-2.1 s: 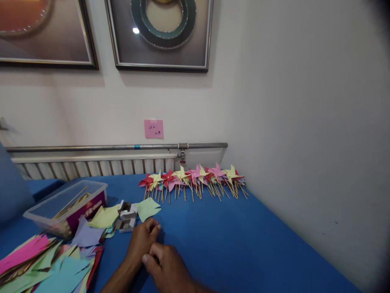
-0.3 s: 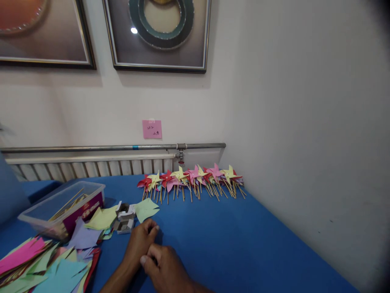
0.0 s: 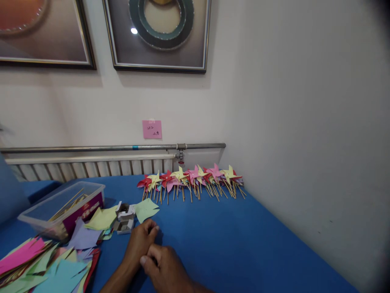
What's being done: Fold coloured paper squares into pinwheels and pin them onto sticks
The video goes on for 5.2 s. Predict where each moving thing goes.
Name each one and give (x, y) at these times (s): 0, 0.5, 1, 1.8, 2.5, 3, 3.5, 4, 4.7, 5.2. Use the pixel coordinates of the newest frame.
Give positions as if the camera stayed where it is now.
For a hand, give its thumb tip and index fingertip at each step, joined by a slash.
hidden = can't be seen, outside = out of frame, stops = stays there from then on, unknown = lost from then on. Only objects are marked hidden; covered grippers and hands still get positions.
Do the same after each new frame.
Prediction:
left hand: (156, 226)/(156, 232) (156, 226)/(156, 232) (157, 226)/(156, 232) (156, 226)/(156, 232) (150, 219)/(151, 226) (138, 217)/(138, 225) outside outside outside outside
right hand: (144, 259)/(149, 269) (144, 259)/(149, 270) (144, 260)/(149, 270) (144, 260)/(149, 271) (143, 258)/(151, 269) (149, 246)/(156, 259) (146, 246)/(154, 259) stops

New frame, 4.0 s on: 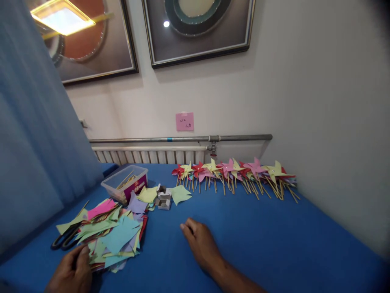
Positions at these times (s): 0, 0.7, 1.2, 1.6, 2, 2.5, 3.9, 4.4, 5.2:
stack of paper squares with bright pink sheet: (102, 208) (102, 208) (102, 208) (102, 208) (105, 207) (96, 201) (118, 236) stops
left hand: (88, 247)/(87, 246) (91, 245)/(92, 244) (81, 249)/(83, 247) (76, 245)/(79, 244) (93, 221)/(101, 217) (81, 207)/(87, 206) (96, 222)/(97, 222) (103, 216)/(107, 215) (91, 215)/(95, 215)

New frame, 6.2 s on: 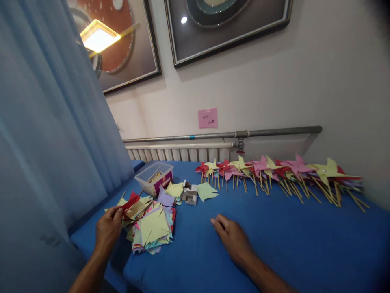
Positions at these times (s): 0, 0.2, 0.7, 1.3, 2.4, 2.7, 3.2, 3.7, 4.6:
left hand: (122, 208)/(124, 208) (122, 206)/(125, 206) (129, 216)/(131, 213) (132, 209)/(134, 210) (150, 238)/(153, 237) (156, 236)/(158, 230) (153, 231)/(154, 233) (146, 228)/(147, 228) (149, 222)/(151, 225)

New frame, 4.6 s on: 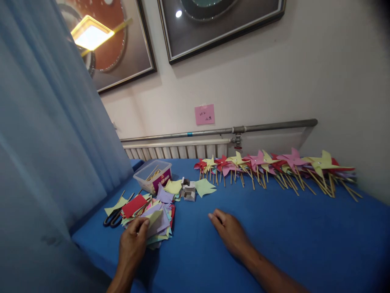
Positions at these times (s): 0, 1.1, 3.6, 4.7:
pale yellow-green slit paper square: (152, 221) (226, 202) (229, 204) (226, 206)
left hand: (148, 219)/(150, 222) (220, 191)/(217, 194) (220, 200)/(228, 203) (227, 200)/(221, 203)
right hand: (209, 213)/(219, 225) (227, 196)/(225, 194) (229, 195)/(224, 198) (225, 201)/(224, 201)

